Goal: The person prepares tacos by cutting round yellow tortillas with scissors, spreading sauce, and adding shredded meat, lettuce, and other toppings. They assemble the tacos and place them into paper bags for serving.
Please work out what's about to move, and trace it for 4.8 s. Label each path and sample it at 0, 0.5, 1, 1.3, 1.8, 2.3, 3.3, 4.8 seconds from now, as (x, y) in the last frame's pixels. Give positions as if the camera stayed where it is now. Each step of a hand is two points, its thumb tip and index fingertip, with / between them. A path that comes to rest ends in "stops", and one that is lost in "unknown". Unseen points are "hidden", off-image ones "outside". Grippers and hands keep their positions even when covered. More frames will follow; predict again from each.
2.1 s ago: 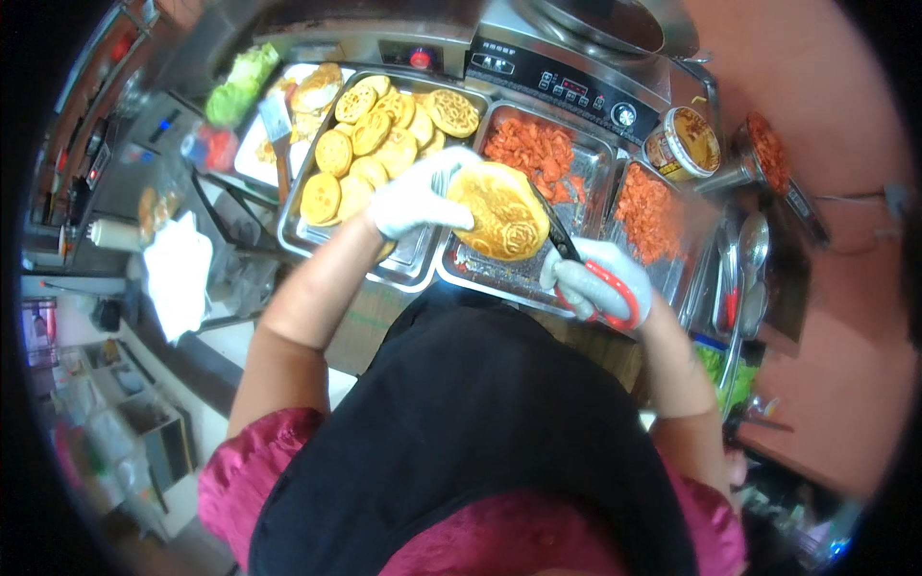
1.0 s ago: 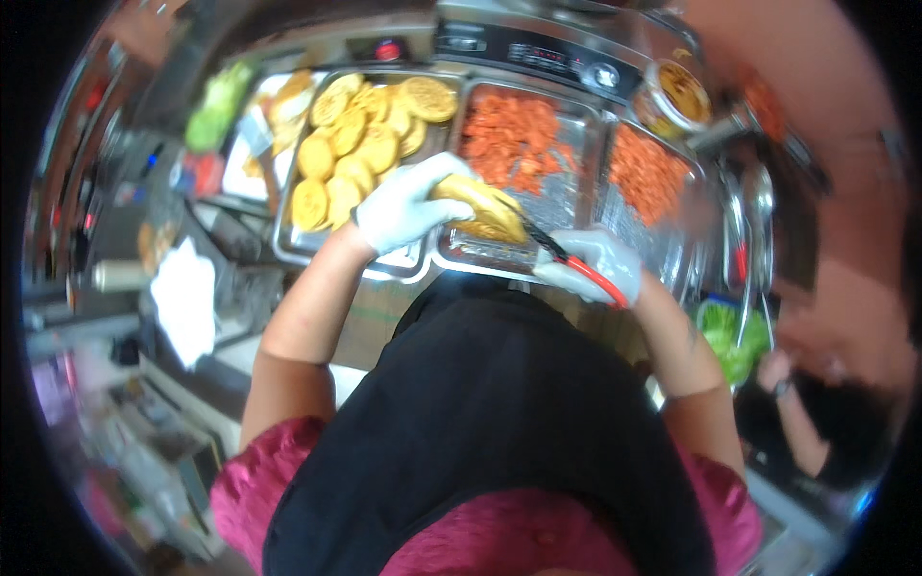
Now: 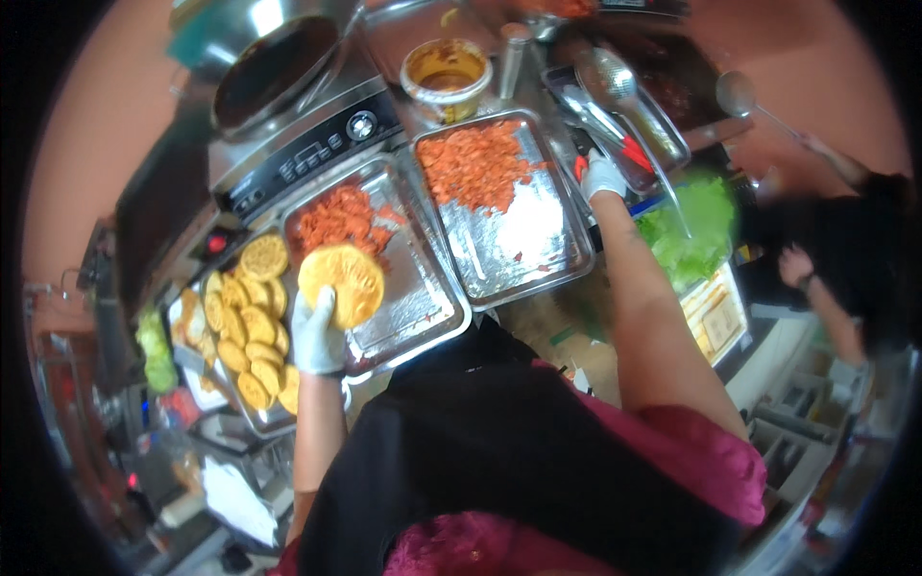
round yellow flatbread bun: (341, 285) (375, 274) (360, 287) (356, 299) (374, 287) (360, 324) (403, 229) (396, 205)
red-handled scissors: (579, 158) (598, 168) stops
orange-handled sauce brush: hidden hidden hidden hidden hidden hidden (455, 87) (484, 64)
left hand: (324, 289)/(323, 267) (334, 270)/(359, 245) (378, 304)/(365, 293) (373, 313)/(367, 300) (360, 306)/(359, 291) (305, 290)/(361, 273) (356, 213)/(403, 194) (346, 200)/(389, 171)
right hand: (585, 170)/(589, 156) (404, 274)/(389, 274) (384, 312)/(376, 290) (381, 325)/(372, 304) (392, 284)/(391, 275) (373, 332)/(357, 306) (476, 76)/(463, 67) (485, 66)/(482, 62)

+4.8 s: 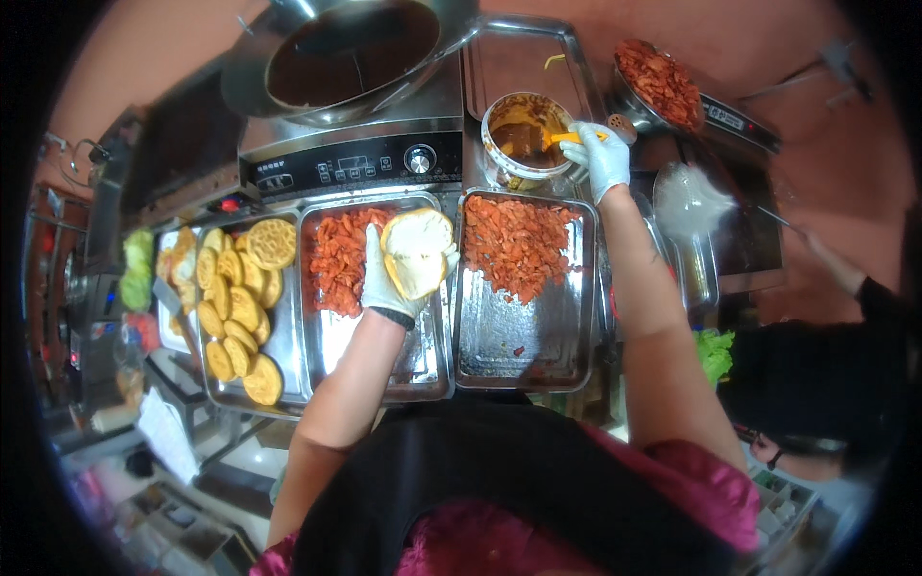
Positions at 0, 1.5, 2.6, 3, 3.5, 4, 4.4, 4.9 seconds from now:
round yellow flatbread bun: (416, 252) (411, 272) (398, 273) (411, 254) (425, 236) (514, 259) (569, 367) (601, 525)
orange-handled sauce brush: (565, 138) (412, 312) (547, 183) (550, 130) hidden hidden hidden hidden
green lettuce leaf: hidden hidden hidden hidden (659, 357) (672, 358) (603, 415) (584, 539)
left hand: (367, 226)/(422, 212) (367, 238)/(416, 229) (372, 248)/(413, 235) (388, 222)/(433, 217) (413, 202)/(448, 211) (512, 215)/(546, 239) (575, 328)/(606, 353) (629, 508)/(620, 531)
right hand: (565, 142)/(564, 134) (423, 325)/(413, 309) (558, 202)/(554, 185) (563, 139)/(559, 135) (654, 357)/(667, 360) (682, 372)/(683, 374) (599, 426)/(613, 429) (563, 555)/(574, 556)

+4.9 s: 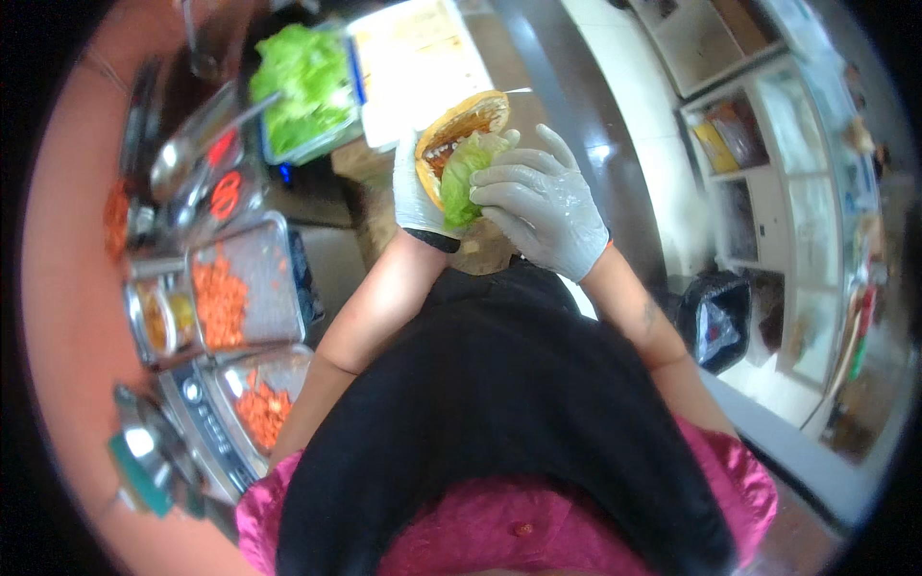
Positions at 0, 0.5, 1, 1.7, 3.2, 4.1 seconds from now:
round yellow flatbread bun: (458, 145) (722, 110) (788, 112) (858, 140) (873, 176) (876, 191)
green lettuce leaf: (470, 176) (718, 127) (791, 114) (853, 139) (869, 174) (874, 193)
long metal tongs: hidden hidden (887, 180) (877, 209) (887, 212) (898, 211)
portion of pale beige shredded topping: hidden hidden hidden hidden (880, 204) (898, 194)
left hand: (405, 123)/(473, 104) (710, 72)/(740, 109) (788, 90)/(800, 118) (860, 123)/(864, 144) (876, 163)/(877, 181) (879, 178)/(884, 196)
right hand: (497, 206)/(484, 194) (718, 154)/(720, 123) (803, 127)/(806, 118) (866, 228)/(871, 232) (876, 226)/(879, 230) (892, 220)/(897, 222)

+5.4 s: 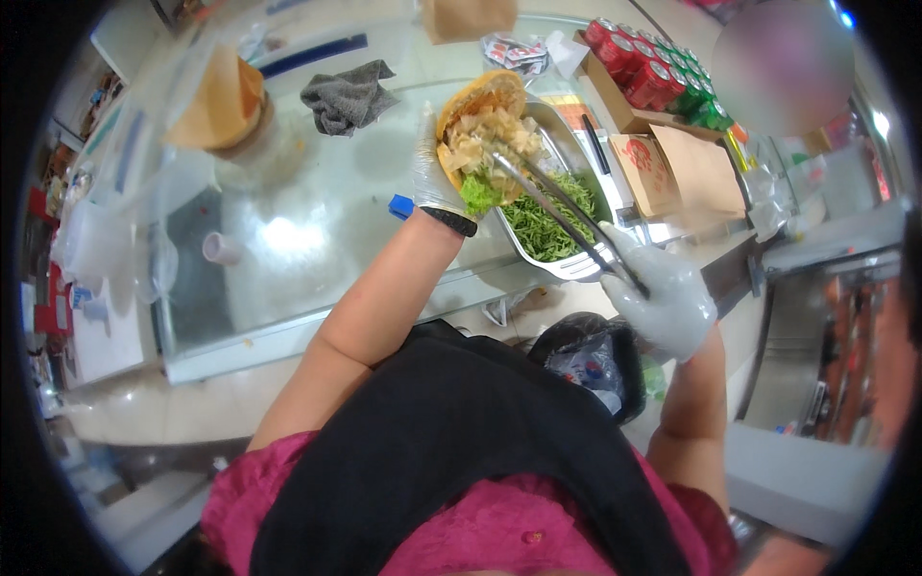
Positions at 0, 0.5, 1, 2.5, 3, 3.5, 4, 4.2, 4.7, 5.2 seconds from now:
round yellow flatbread bun: (483, 132) (466, 133) (459, 134) (481, 145) (480, 134) (485, 137) (492, 138) stops
green lettuce leaf: (481, 190) (466, 187) (456, 192) (479, 200) (477, 193) (480, 199) stops
long metal tongs: (566, 216) (609, 210) (594, 239) (567, 198) (560, 200) (550, 215) (565, 202) (572, 206) (567, 206) (600, 191)
portion of pale beige shredded topping: (487, 144) (465, 144) (460, 149) (477, 161) (468, 163) (470, 171) (477, 169) (480, 175) stops
portion of shredded green cucumber: hidden hidden (544, 196) (506, 117) (482, 132) (487, 147) (490, 149) (492, 154) (491, 158) (486, 153)
left hand: (423, 107)/(490, 91) (413, 105)/(468, 91) (408, 113)/(462, 94) (430, 115)/(486, 100) (428, 110)/(490, 92) (431, 110)/(503, 98) (439, 108)/(507, 96) (442, 111)/(511, 98) (445, 111)/(517, 100) (443, 109)/(510, 96)
right hand: (620, 283)/(616, 225) (656, 293)/(658, 234) (639, 292)/(637, 249) (603, 289)/(607, 239) (599, 277)/(605, 224) (598, 289)/(599, 233) (604, 271)/(610, 223) (611, 279)/(616, 230) (614, 273)/(615, 223) (622, 254)/(635, 216)

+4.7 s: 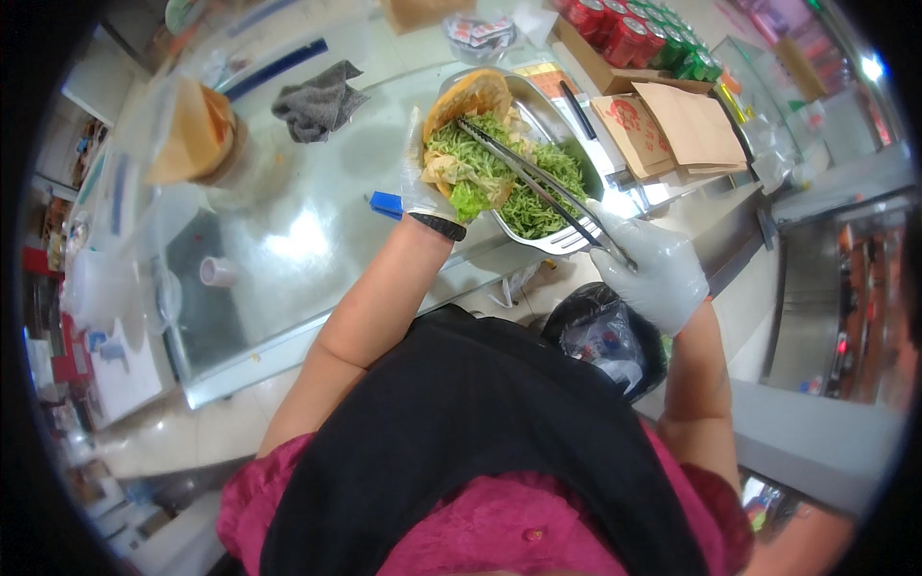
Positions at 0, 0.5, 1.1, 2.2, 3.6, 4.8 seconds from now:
round yellow flatbread bun: (468, 135) (466, 132) (580, 198) (696, 562) outside outside
green lettuce leaf: (468, 200) (462, 200) (525, 249) (692, 556) outside outside
long metal tongs: (546, 190) (584, 168) hidden hidden hidden hidden
portion of pale beige shredded topping: (454, 171) (454, 174) (532, 218) (695, 557) outside outside
portion of shredded green cucumber: (470, 148) (467, 142) (548, 209) (691, 550) outside outside
left hand: (411, 110)/(483, 87) (408, 109)/(475, 84) (549, 139)/(629, 187) (711, 557)/(696, 567) outside outside
right hand: (603, 255)/(599, 201) (614, 232)/(625, 190) (604, 309)/(636, 290) outside outside outside

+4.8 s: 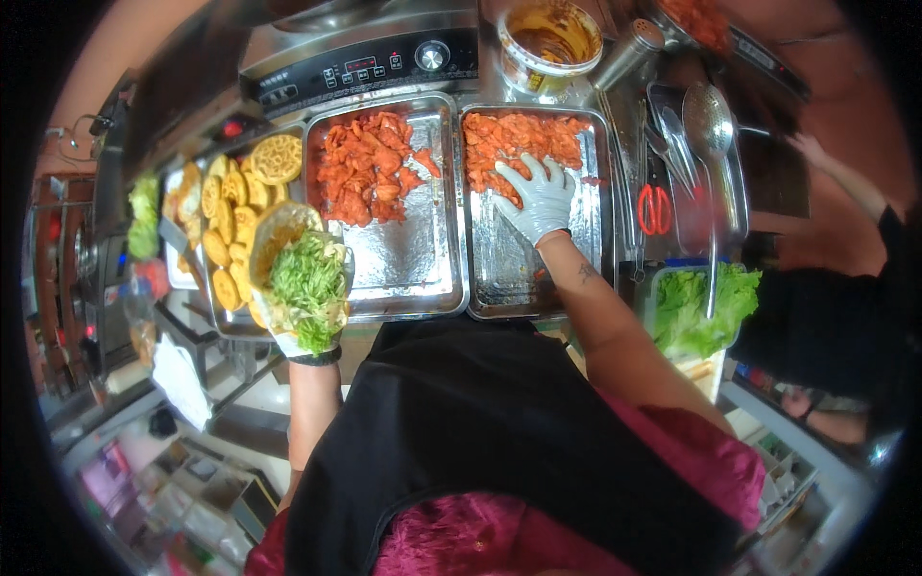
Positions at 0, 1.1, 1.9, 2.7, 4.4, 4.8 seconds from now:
round yellow flatbread bun: (298, 271) (403, 202) (444, 205) (448, 209) (472, 222) (479, 211)
green lettuce leaf: (316, 333) (403, 258) (438, 252) (446, 268) (439, 275) (431, 236)
portion of pale beige shredded topping: (305, 315) (392, 236) (427, 230) (425, 231) (458, 271) (450, 247)
portion of shredded green cucumber: (307, 276) (411, 211) (448, 211) hidden (430, 240) hidden
handful of red chopped meat: (521, 176) (540, 197) (544, 198) (439, 222) (471, 227) (483, 215)
left hand: (252, 274)/(289, 235) (354, 183)/(417, 166) (398, 178)/(454, 166) (404, 180)/(459, 164) (434, 179)/(492, 176) (415, 174)/(481, 173)
right hand: (498, 201)/(503, 169) (549, 184)/(547, 169) (583, 165)/(553, 151) (421, 230)/(434, 189) (479, 181)/(461, 169) (508, 177)/(490, 162)

